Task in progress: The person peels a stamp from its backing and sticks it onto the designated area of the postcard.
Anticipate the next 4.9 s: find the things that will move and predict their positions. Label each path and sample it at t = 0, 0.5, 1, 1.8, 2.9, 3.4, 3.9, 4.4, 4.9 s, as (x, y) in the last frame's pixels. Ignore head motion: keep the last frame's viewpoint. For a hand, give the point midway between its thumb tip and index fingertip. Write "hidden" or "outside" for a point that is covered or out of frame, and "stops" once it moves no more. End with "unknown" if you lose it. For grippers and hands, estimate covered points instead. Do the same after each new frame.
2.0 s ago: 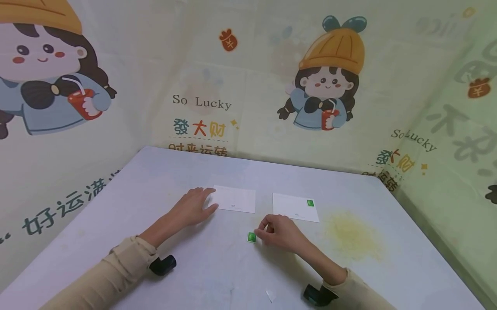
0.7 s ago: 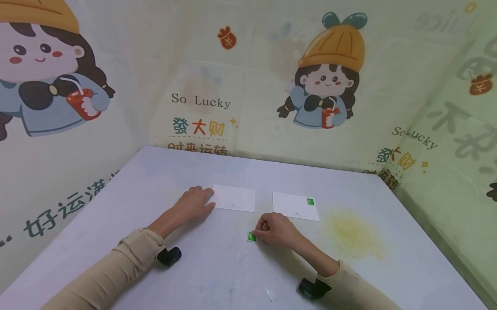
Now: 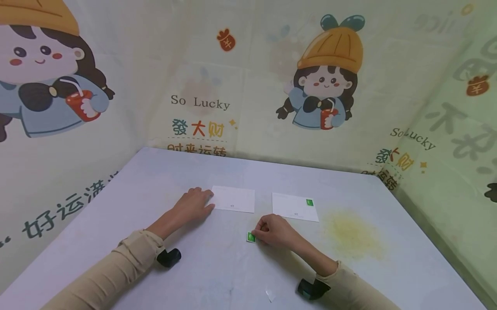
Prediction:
green postage stamp: (251, 237) (251, 235) (251, 234) (255, 232) (254, 227) stops
left hand: (210, 202) (210, 201) (213, 202) (233, 220) (247, 231) (253, 231) (253, 232) (251, 234) (249, 235)

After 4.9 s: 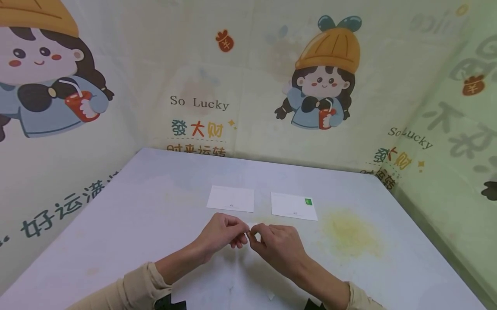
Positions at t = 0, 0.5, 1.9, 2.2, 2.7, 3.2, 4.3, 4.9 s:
green postage stamp: (250, 227) (250, 226) (248, 229) (246, 230) (244, 228) (241, 225) (247, 237) (248, 238)
translucent stamp backing: hidden hidden hidden (250, 230) (255, 227) (257, 246) stops
left hand: (249, 234) (246, 233) (243, 236) (243, 236) (237, 237) (233, 234) (242, 243) (244, 244)
right hand: (252, 238) (253, 237) (249, 237) (254, 232) (261, 230) (264, 230) (249, 246) (250, 246)

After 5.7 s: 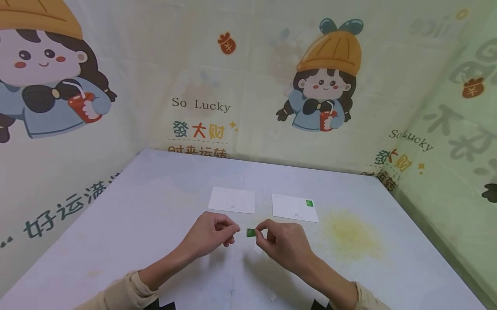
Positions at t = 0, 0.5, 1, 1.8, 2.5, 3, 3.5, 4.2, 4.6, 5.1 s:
green postage stamp: (251, 232) (253, 226) (255, 220) (256, 211) (258, 205) (257, 200) (256, 198) (253, 196) stops
left hand: (237, 235) (228, 223) (224, 214) (219, 204) (216, 200) (216, 198) (218, 198) (217, 197) (217, 199) (216, 201)
right hand: (257, 237) (260, 231) (260, 224) (261, 214) (262, 208) (261, 204) (259, 201) (256, 197) stops

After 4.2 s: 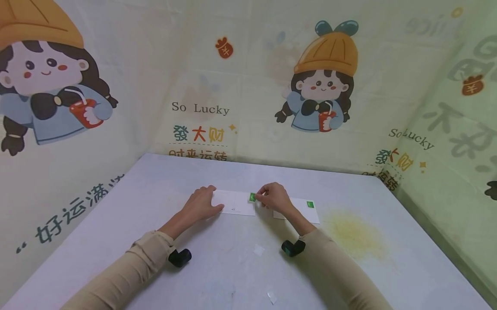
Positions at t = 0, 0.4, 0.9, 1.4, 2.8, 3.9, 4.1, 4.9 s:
right hand: (255, 199) (255, 198) (254, 198) (254, 198) (254, 195) (252, 198) (250, 200) (244, 206)

